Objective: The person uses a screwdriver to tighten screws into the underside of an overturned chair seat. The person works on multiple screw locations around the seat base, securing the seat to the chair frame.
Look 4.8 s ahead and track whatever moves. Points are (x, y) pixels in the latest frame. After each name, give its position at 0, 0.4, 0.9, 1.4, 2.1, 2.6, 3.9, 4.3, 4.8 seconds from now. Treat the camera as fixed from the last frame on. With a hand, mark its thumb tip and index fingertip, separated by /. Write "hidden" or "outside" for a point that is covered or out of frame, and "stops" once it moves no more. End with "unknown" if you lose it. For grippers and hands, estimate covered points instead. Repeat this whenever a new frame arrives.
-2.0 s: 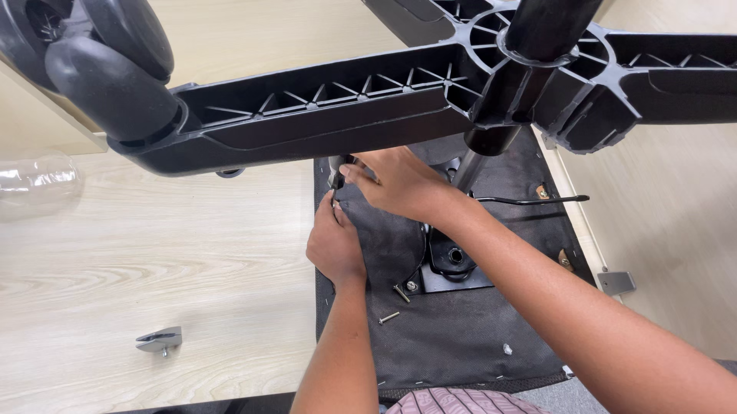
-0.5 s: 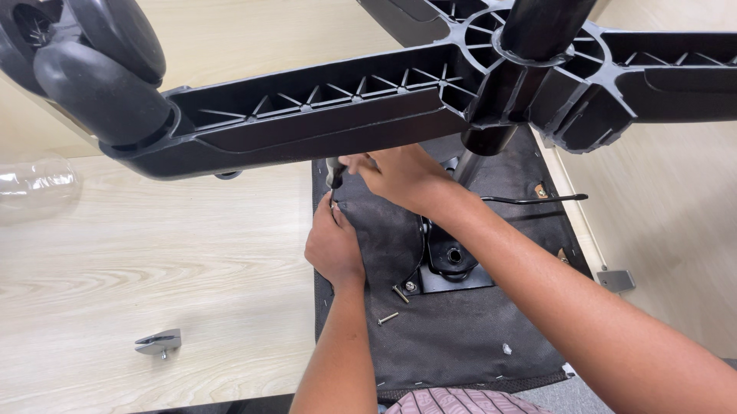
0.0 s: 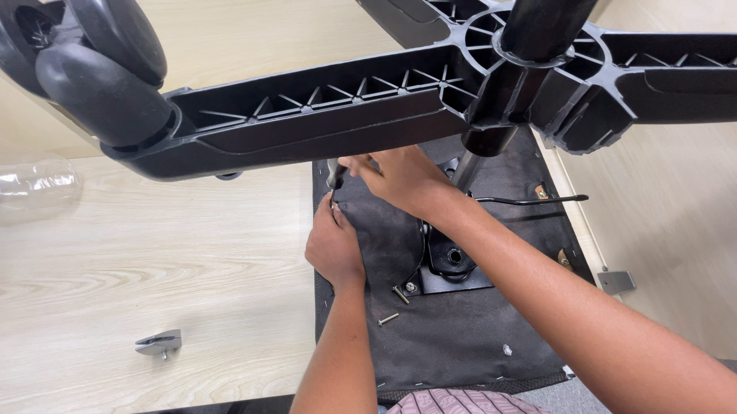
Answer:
right hand: (348, 165)/(362, 176) (348, 167)/(357, 175) (346, 168)/(348, 171) (346, 161)/(358, 177) (345, 168)/(351, 172) (349, 161)/(347, 162) (347, 153)/(343, 152) (335, 158)/(338, 160) (343, 161)/(355, 170)

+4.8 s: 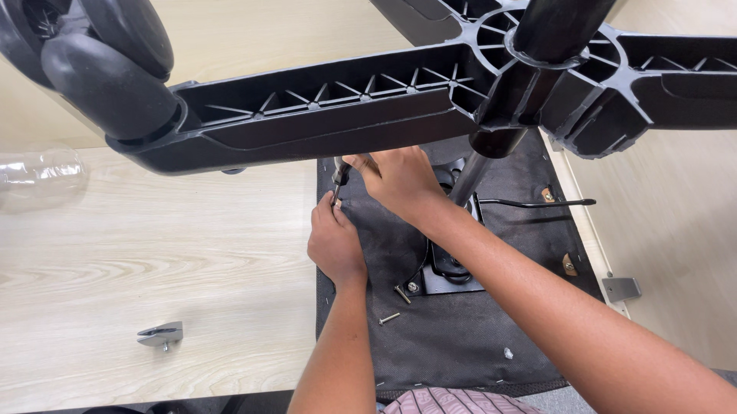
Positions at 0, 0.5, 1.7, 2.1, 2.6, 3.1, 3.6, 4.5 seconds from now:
black-handled screwdriver: (341, 174) (340, 175) (424, 211) (426, 230) (421, 225) (396, 215) (375, 223) (369, 225)
silver screw: (390, 317) (390, 317) (390, 317) (394, 318) (349, 282) (334, 280) (335, 286) (336, 286)
left hand: (334, 206)/(330, 197) (335, 208)/(322, 194) (400, 306)/(381, 297) (398, 321)/(386, 311) (354, 279)/(350, 274) (338, 285)/(332, 283) (336, 288)/(333, 280) (343, 287)/(331, 295)
right hand: (348, 158)/(360, 168) (343, 158)/(354, 165) (402, 146)/(394, 154) (377, 178)/(376, 184) (387, 181)/(383, 158) (382, 161)/(381, 153) (367, 172)/(365, 156) (359, 186)/(360, 163)

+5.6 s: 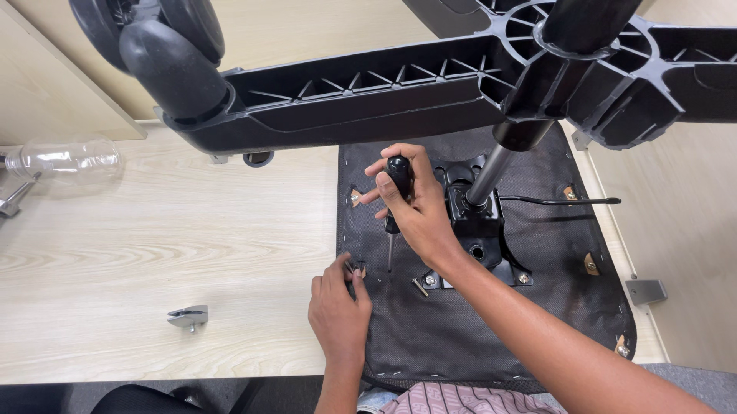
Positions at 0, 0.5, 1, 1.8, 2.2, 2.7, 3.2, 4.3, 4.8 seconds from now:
black-handled screwdriver: (393, 215) (397, 211) (398, 211) (399, 210) (381, 219) (365, 219) (363, 227) (341, 237) (342, 243)
right hand: (379, 175)/(382, 155) (385, 168)/(387, 150) (387, 167)/(389, 150) (391, 166)/(393, 149) (370, 189)/(376, 165) (345, 210)/(354, 187) (342, 227)/(352, 201) (325, 258)/(316, 230) (339, 251)/(327, 229)

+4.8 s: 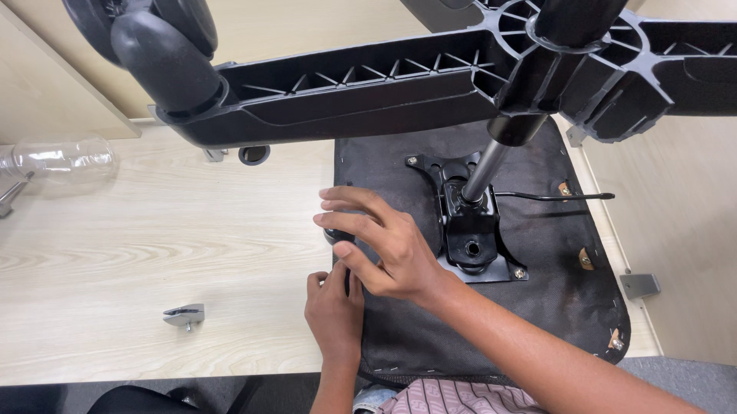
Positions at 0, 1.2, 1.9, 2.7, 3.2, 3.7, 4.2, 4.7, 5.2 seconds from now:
left hand: (357, 271)/(348, 264) (357, 267)/(345, 261) (358, 266)/(345, 258) (357, 267)/(345, 258) (358, 268)/(346, 258) (358, 270)/(345, 258) (358, 273)/(343, 255) (339, 280)/(336, 258) (338, 281)/(341, 265)
right hand: (337, 246)/(325, 223) (334, 229)/(333, 208) (333, 230)/(328, 210) (334, 234)/(329, 212) (335, 240)/(331, 215) (348, 233)/(335, 218) (329, 243)/(329, 217) (337, 237)/(333, 216) (337, 227)/(325, 214)

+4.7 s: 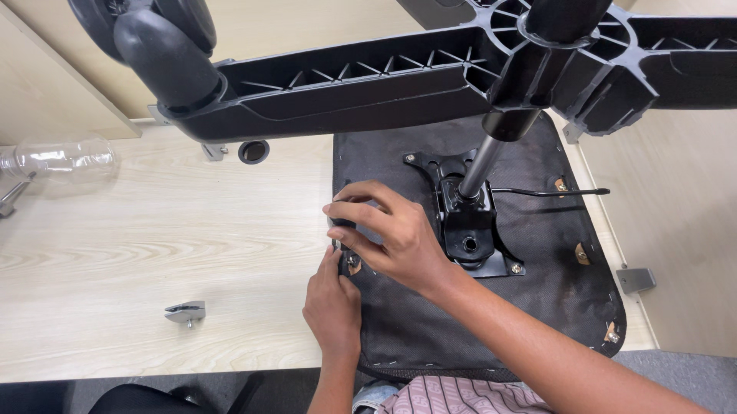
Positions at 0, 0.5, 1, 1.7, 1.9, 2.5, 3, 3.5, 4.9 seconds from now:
right hand: (335, 233)/(331, 212) (334, 222)/(323, 209) (322, 235)/(318, 212) (329, 230)/(316, 211) (336, 229)/(318, 207) (329, 235)/(320, 208) (335, 230)/(319, 210) stops

